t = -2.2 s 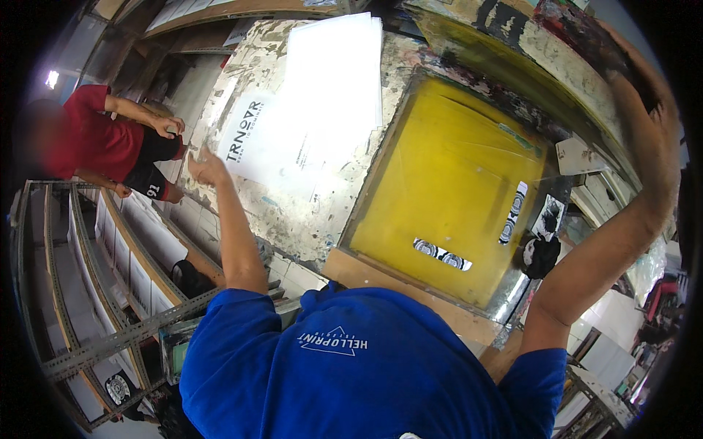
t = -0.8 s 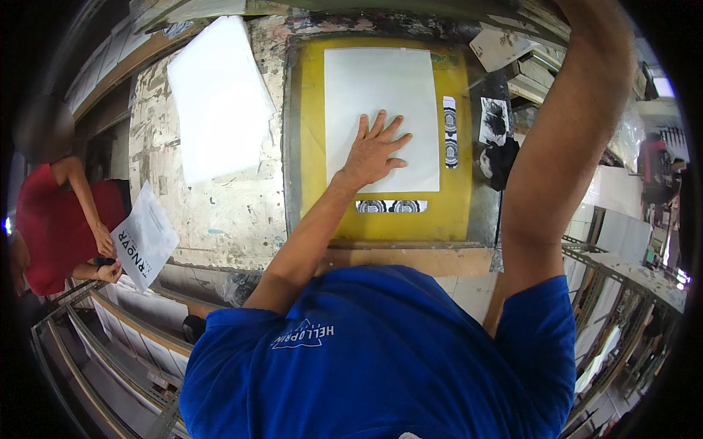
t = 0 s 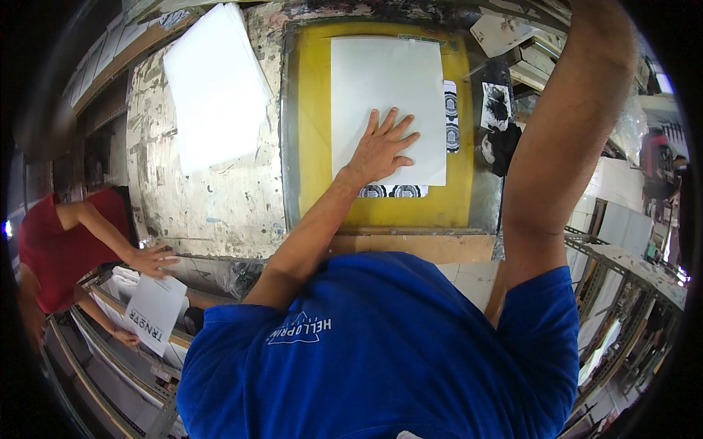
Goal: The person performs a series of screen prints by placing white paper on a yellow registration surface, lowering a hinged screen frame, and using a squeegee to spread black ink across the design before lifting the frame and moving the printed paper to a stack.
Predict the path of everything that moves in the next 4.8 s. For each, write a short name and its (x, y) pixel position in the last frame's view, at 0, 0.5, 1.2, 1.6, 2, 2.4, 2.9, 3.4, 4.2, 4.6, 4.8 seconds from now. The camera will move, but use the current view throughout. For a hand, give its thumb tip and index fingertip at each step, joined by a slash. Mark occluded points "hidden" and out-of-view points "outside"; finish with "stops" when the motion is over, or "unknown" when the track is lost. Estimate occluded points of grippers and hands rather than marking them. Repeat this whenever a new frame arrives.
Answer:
red hinged screen frame: hidden hidden (383, 104) (378, 97) (378, 103) (379, 101) (382, 91) (364, 33) (557, 14) outside outside
ink-stained red squeegee: hidden hidden (396, 174) (394, 111) (389, 38) (384, 22) (406, 145) outside outside outside outside
white paper sheet: (388, 110) (378, 128) (378, 128) (378, 128) (378, 128) (378, 128) (378, 128) (378, 128) (397, 117) (294, 101) (232, 131)
left hand: (411, 164)/(417, 136) (396, 139)/(372, 91) (332, 211)/(298, 178) (330, 213)/(300, 183) (334, 217)/(301, 185) (335, 219)/(300, 185) (329, 212)/(283, 182) (256, 92)/(208, 84) (319, 44)/(316, 45) (205, 104)/(207, 106) (172, 153)/(174, 154)

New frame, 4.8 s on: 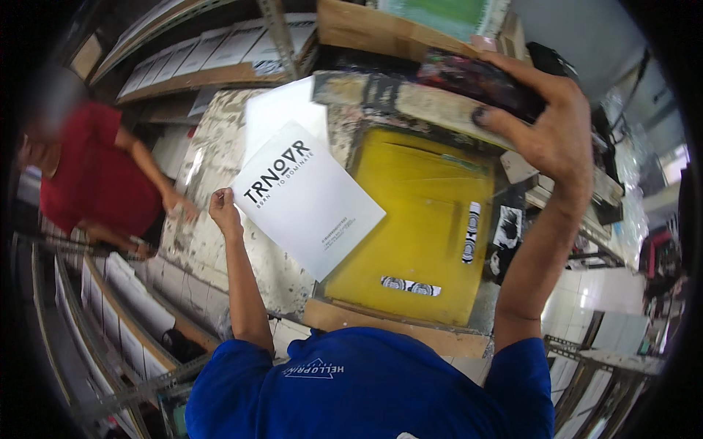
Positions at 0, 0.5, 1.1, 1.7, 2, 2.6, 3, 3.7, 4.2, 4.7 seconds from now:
red hinged screen frame: (439, 112) (437, 110) (428, 109) (453, 121) (462, 133) (468, 146) (447, 151) (446, 153) (424, 210) (420, 206)
ink-stained red squeegee: (479, 83) (484, 78) (478, 76) hidden hidden hidden hidden hidden (438, 258) (422, 255)
white paper sheet: (306, 198) (250, 217) (196, 234) (196, 234) (196, 234) (196, 234) hidden hidden hidden hidden
white paper sheet: hidden hidden (283, 154) (403, 200) (421, 211) (424, 218) (420, 219) (423, 220) hidden hidden
left hand: (229, 189)/(230, 190) (233, 183)/(222, 181) (320, 176)/(318, 176) (410, 241)/(415, 215) (427, 254)/(434, 230) (428, 264)/(435, 240) (425, 260)/(433, 232) (404, 260)/(405, 214) (359, 282)/(328, 237) (353, 291)/(335, 257)
right hand: (493, 117)/(490, 61) (483, 115)/(488, 61) (481, 116)/(484, 59) (468, 112)/(489, 65) (470, 117)/(487, 78) (471, 127)/(487, 82) (460, 143)/(485, 92) (464, 147)/(483, 97) (427, 262)/(422, 236) (415, 261)/(408, 230)

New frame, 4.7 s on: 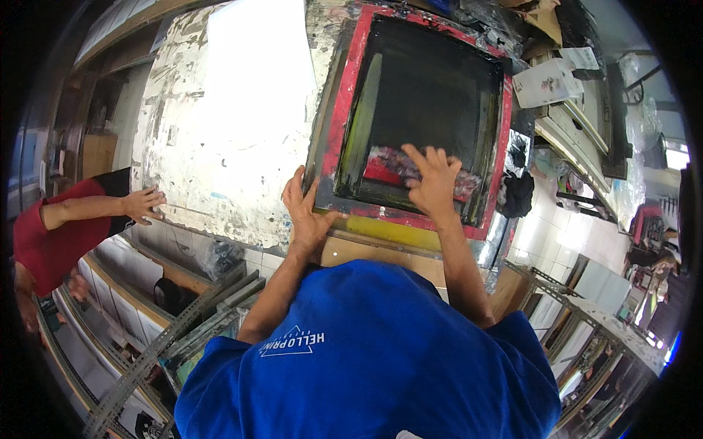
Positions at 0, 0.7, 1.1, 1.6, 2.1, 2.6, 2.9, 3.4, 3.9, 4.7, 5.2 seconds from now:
red hinged screen frame: (420, 119) (413, 124) (419, 117) (440, 114) (499, 25) (509, 8) outside outside outside (477, 3) (517, 36)
ink-stained red squeegee: (422, 176) (441, 41) (440, 82) (454, 187) (580, 30) (585, 19) (593, 18) outside outside (584, 12) hidden
white paper sheet: hidden hidden hidden hidden (482, 140) (447, 124) (435, 105) (256, 123) (212, 144) stops
white paper sheet: hidden hidden hidden hidden hidden hidden hidden hidden hidden (338, 100) (415, 122)
left hand: (342, 215)/(319, 177) (347, 222)/(319, 180) (347, 220)/(317, 180) (351, 195)/(296, 148) (378, 51)/(365, 34) (383, 52)/(379, 51) (322, 52)/(318, 52) (175, 148)/(174, 149) (251, 79)/(239, 72) (367, 136)/(359, 113) (429, 171)/(437, 142)
right hand: (412, 182)/(406, 145) (433, 49)/(425, 22) (433, 84)/(419, 61) (446, 213)/(445, 167) (550, 52)/outside (552, 39)/outside (555, 35)/outside (553, 33)/outside (552, 33)/outside (533, 25)/outside (542, 31)/outside

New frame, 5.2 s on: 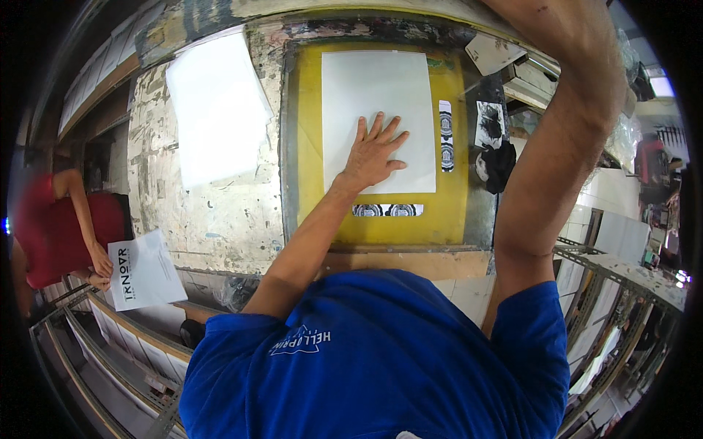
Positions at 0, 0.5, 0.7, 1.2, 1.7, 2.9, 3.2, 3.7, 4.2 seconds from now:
red hinged screen frame: (362, 9) (368, 19) (367, 19) (471, 41) hidden (380, 117) (378, 118) (374, 120) (380, 121)
ink-stained red squeegee: hidden hidden hidden hidden hidden (394, 178) (392, 104) (383, 31) (398, 45)
white paper sheet: (378, 122) (385, 131) (385, 133) (384, 137) (381, 137) hidden hidden hidden hidden
left hand: (404, 167)/(405, 135) (411, 180)/(413, 147) unknown

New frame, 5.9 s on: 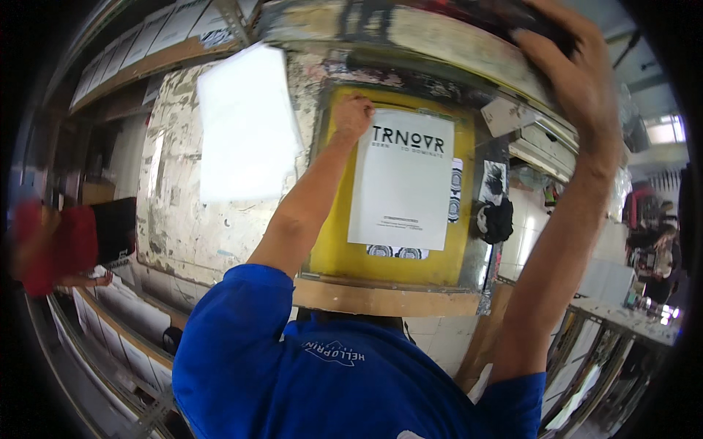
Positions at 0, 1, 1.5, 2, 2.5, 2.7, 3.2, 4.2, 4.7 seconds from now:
red hinged screen frame: (434, 38) (429, 44) (435, 54) (428, 50) (423, 45) (425, 47) (444, 64) hidden hidden
ink-stained red squeegee: (511, 15) outside (498, 10) (492, 8) (485, 1) (486, 4) (547, 39) hidden hidden
white paper sheet: (403, 178) (215, 218) (175, 245) (175, 245) (175, 245) (175, 245) (175, 245) hidden hidden
white paper sheet: hidden hidden hidden (244, 122) (242, 121) (243, 121) (300, 167) (401, 177) (403, 179)
left hand: (372, 110)/(370, 104) (162, 232)/(154, 235) (295, 175)/(283, 161) (282, 129)/(279, 128) (267, 127)/(266, 124) (263, 127)/(262, 127) (340, 183)/(331, 161) (433, 227)/(439, 198) (426, 228)/(435, 199)
right hand: (515, 30)/(493, 3) (525, 18)/outside (518, 30)/outside (517, 34)/outside (515, 26)/outside (514, 28)/outside (514, 29)/(515, 3) unknown

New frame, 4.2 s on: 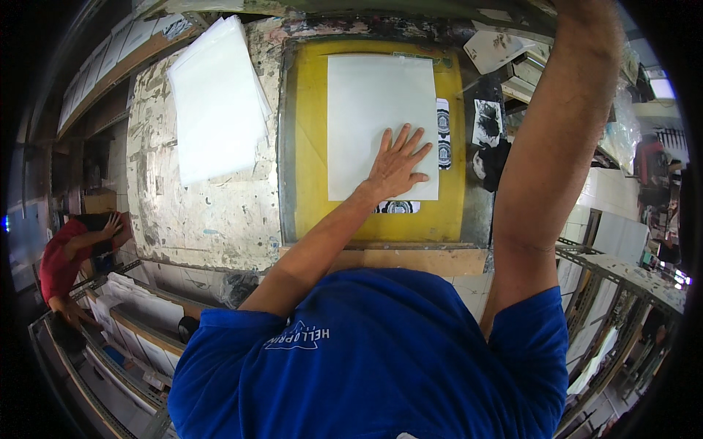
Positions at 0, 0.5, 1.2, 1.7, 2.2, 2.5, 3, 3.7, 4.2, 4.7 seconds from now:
red hinged screen frame: hidden hidden (364, 36) (373, 117) (375, 115) (374, 118) (374, 120) (363, 98) outside outside
ink-stained red squeegee: hidden hidden hidden (389, 188) (391, 137) (389, 68) (380, 26) (387, 129) hidden hidden
white paper sheet: (382, 127) (384, 128) (370, 140) (370, 140) (370, 140) (370, 140) (370, 140) (370, 140) (370, 140) (382, 116)
left hand: (426, 179)/(429, 146) (419, 179)/(425, 147) (352, 156)/(276, 105) (327, 225)/(288, 191) (327, 224)/(296, 199) (329, 229)/(297, 201) (329, 230)/(294, 201) (285, 197)/(223, 158) (327, 60)/(315, 52) (318, 59)/(315, 60)

